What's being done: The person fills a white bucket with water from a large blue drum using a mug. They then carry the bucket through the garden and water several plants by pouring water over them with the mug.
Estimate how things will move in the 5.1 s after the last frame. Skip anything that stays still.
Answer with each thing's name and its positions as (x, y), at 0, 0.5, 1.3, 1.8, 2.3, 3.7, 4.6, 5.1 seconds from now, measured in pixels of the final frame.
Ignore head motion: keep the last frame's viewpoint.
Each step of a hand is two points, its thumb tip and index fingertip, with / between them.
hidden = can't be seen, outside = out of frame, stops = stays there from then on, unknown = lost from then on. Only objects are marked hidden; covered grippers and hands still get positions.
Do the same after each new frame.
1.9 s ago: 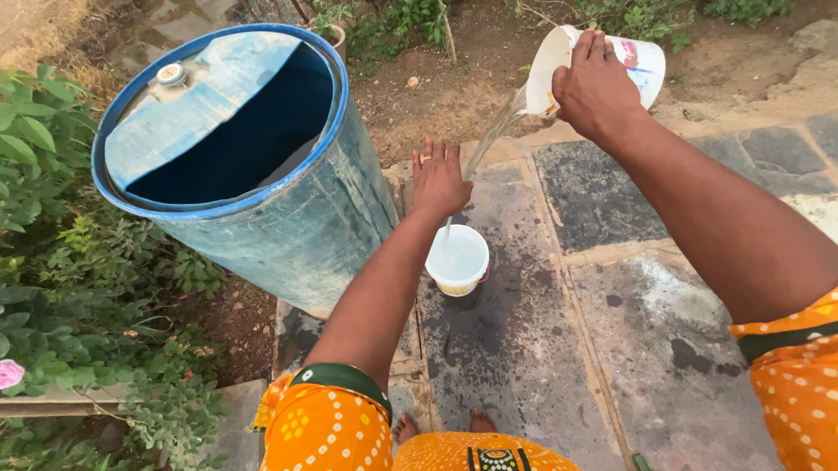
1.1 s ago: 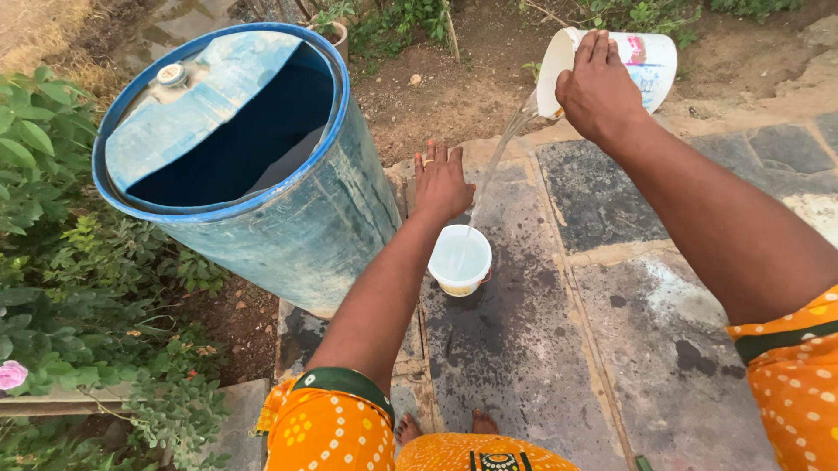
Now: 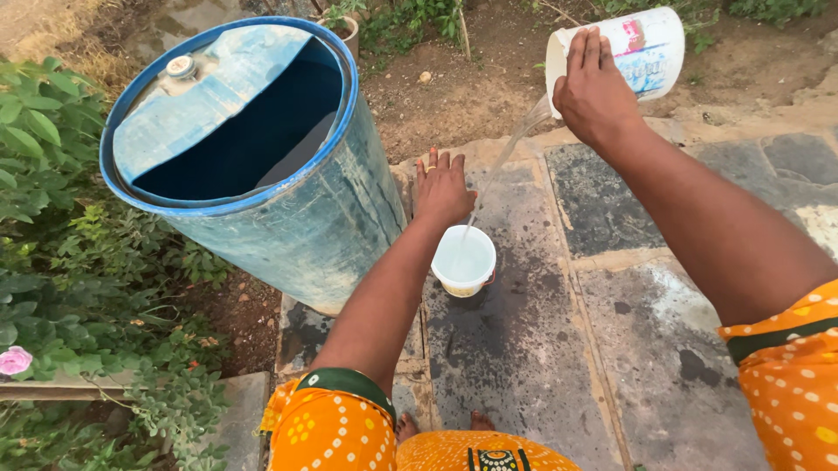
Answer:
small white printed plastic mug: (619, 60) (580, 82) (427, 116) (329, 99) (298, 159) (324, 168) (333, 192) (317, 188)
left hand: (473, 195)/(458, 154) (467, 200)/(452, 160) (380, 182)/(376, 159) (293, 178)/(284, 153) (286, 211)/(269, 188) (287, 211)/(265, 205) (286, 205)/(265, 195) (285, 203)/(268, 194)
right hand: (565, 82)/(583, 63) (541, 113)/(554, 102) (429, 160)/(437, 121) (343, 142)/(343, 105) (319, 186)/(310, 157) (329, 185)/(320, 184) (347, 204)/(333, 192) (326, 200)/(323, 181)

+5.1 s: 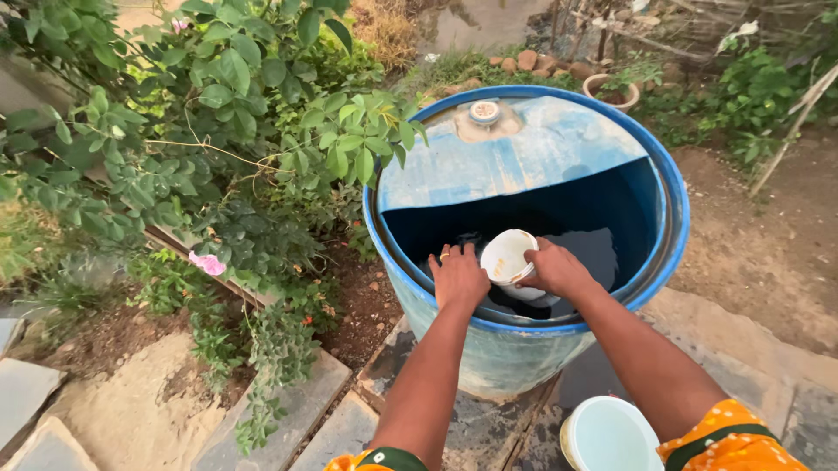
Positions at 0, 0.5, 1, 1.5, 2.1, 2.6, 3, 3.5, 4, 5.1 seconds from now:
small white printed plastic mug: (517, 266) (540, 266) (587, 258) (689, 301) (803, 357) outside outside outside outside outside
left hand: (481, 270)/(469, 249) (486, 265)/(480, 246) (489, 290)/(489, 274) (520, 310)/(522, 276) (613, 336)/(605, 289) (719, 400)/(712, 342) (738, 405)/(733, 343) (780, 410)/(783, 346) (790, 412)/(791, 347) (775, 403)/(774, 341)
right hand: (520, 286)/(528, 261) (538, 288)/(564, 268) (578, 291)/(623, 273) (688, 337)/(741, 328) (815, 404)/outside outside outside outside outside outside

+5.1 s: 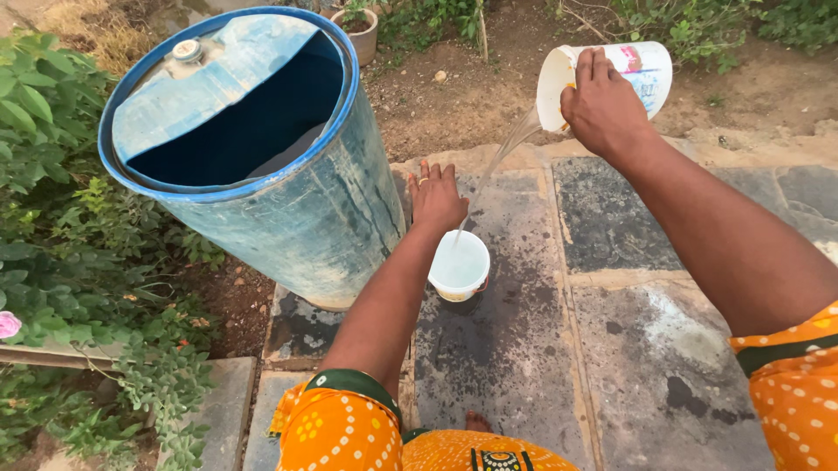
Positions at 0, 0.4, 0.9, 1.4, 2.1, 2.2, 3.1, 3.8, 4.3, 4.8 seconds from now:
small white printed plastic mug: (606, 85) (593, 84) (566, 100) (554, 123) (495, 233) (491, 241) (455, 314) stops
white bucket with red handle: (458, 264) (458, 264) (458, 264) (458, 264) (458, 264) (458, 264) (458, 264) (458, 264) (435, 257) (431, 257)
left hand: (464, 201)/(448, 165) (466, 199)/(449, 163) (467, 205)/(451, 169) (477, 202)/(460, 171) (450, 258)/(437, 234) (445, 265)/(430, 241) (449, 319)/(434, 301) (446, 340)/(437, 323) (446, 343)/(437, 325) (447, 330)/(436, 314)
right hand: (579, 100)/(591, 90) (560, 104)/(575, 94) (536, 126)/(546, 112) (533, 142)/(541, 133) (499, 248)/(505, 226) (496, 255)/(500, 234) (468, 314)/(472, 305) (480, 331)/(483, 341) (486, 340)/(487, 345) (461, 356)/(459, 357)

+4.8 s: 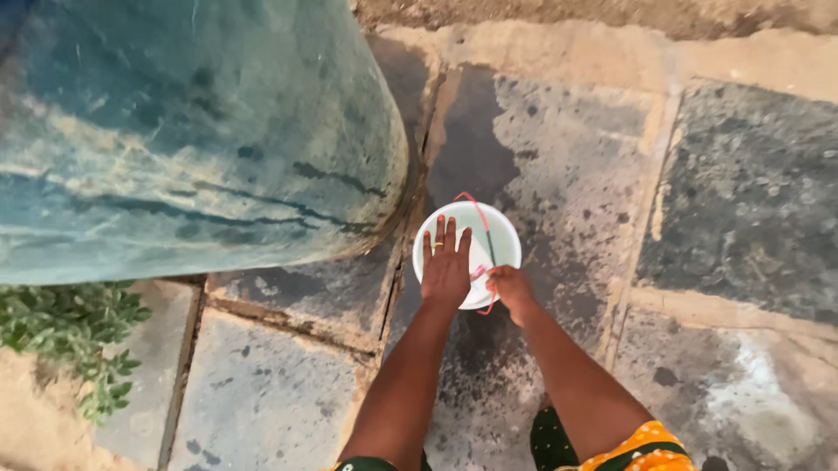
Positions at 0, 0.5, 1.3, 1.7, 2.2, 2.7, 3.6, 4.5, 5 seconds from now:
white bucket with red handle: (467, 255) (476, 245) (535, 364) outside hidden hidden hidden hidden hidden
left hand: (475, 268)/(465, 227) (484, 258)/(479, 251) (525, 370)/(513, 358) outside unknown
right hand: (490, 277)/(486, 276) (481, 271)/(479, 287) (548, 377)/(557, 381) outside unknown

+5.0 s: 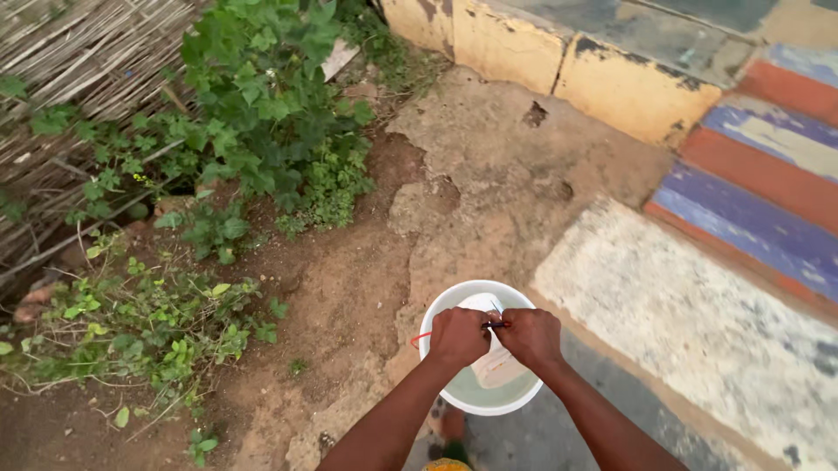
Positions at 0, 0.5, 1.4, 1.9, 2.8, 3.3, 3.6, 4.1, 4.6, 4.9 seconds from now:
small white printed plastic mug: (490, 343) (490, 343) (490, 343) (490, 343) (490, 343) (490, 343) (490, 343) (490, 343) (337, 266) (341, 271)
white bucket with red handle: (483, 347) (459, 223) (381, 166) (344, 193) (346, 258) (334, 275) (333, 275) (339, 279) stops
left hand: (483, 330)/(498, 319) (457, 198)/(463, 193) (362, 134)/(365, 131) (339, 175)/(341, 174) (348, 249)/(345, 253) (340, 268)/(341, 271) (353, 270)/(350, 273) (345, 276)/(336, 280) (336, 277)/(318, 279) (337, 277)/(316, 282)
right hand: (492, 318)/(506, 327) (461, 187)/(466, 190) (372, 136)/(379, 133) (335, 162)/(339, 160) (337, 238)/(341, 235) (338, 251)/(337, 252) (346, 253)/(345, 253) (336, 260)/(330, 274) (344, 275)/(340, 274) (346, 276)/(344, 276)

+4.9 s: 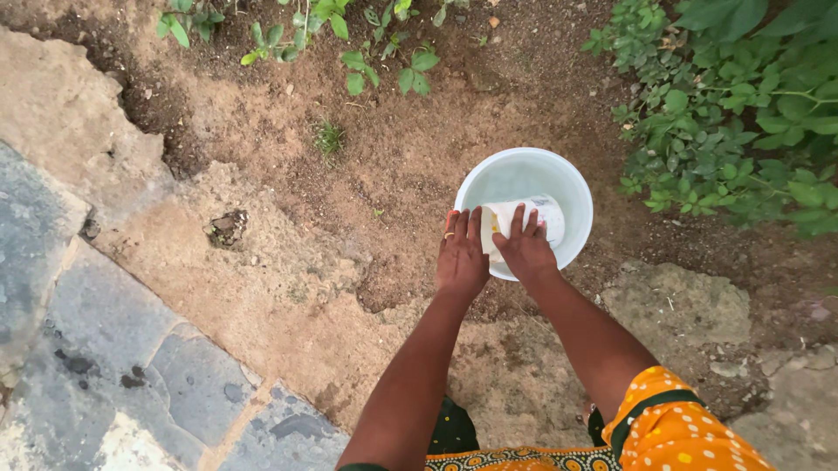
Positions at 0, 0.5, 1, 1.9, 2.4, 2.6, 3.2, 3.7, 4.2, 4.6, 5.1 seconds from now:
small white printed plastic mug: (521, 228) (516, 231) (690, 285) hidden hidden hidden hidden hidden hidden hidden hidden
left hand: (484, 258)/(473, 208) (487, 273)/(476, 218) (573, 332)/(538, 259) unknown
right hand: (509, 241)/(509, 235) (536, 263)/(536, 250) (698, 335)/(708, 313) unknown

